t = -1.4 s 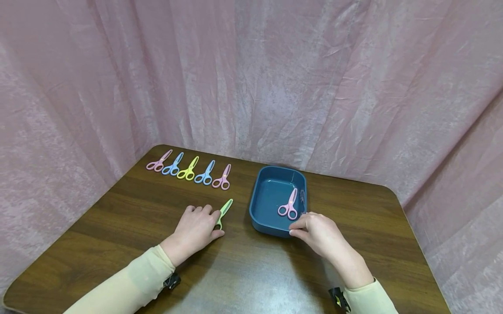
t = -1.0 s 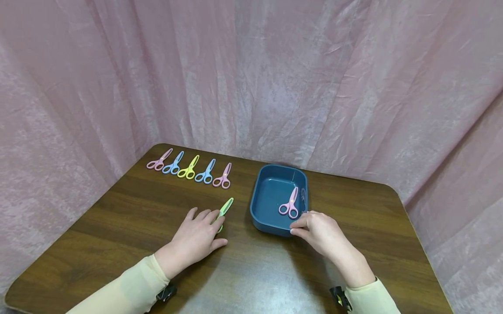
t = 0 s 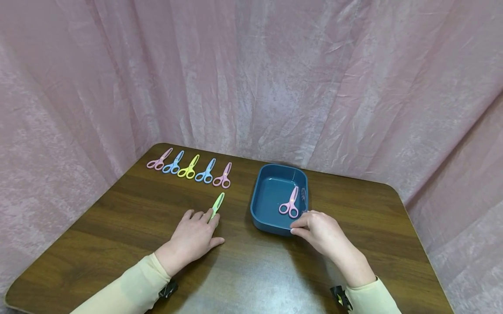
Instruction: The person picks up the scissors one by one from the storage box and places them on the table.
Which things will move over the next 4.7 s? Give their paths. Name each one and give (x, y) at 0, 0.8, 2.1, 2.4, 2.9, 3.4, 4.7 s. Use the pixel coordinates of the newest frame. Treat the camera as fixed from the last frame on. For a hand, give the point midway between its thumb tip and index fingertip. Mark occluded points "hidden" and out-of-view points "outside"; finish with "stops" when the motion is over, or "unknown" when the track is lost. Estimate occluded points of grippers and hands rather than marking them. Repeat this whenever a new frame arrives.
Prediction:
left hand: (218, 227) (216, 224) (265, 205) (275, 205) (284, 204) (291, 207) (291, 214)

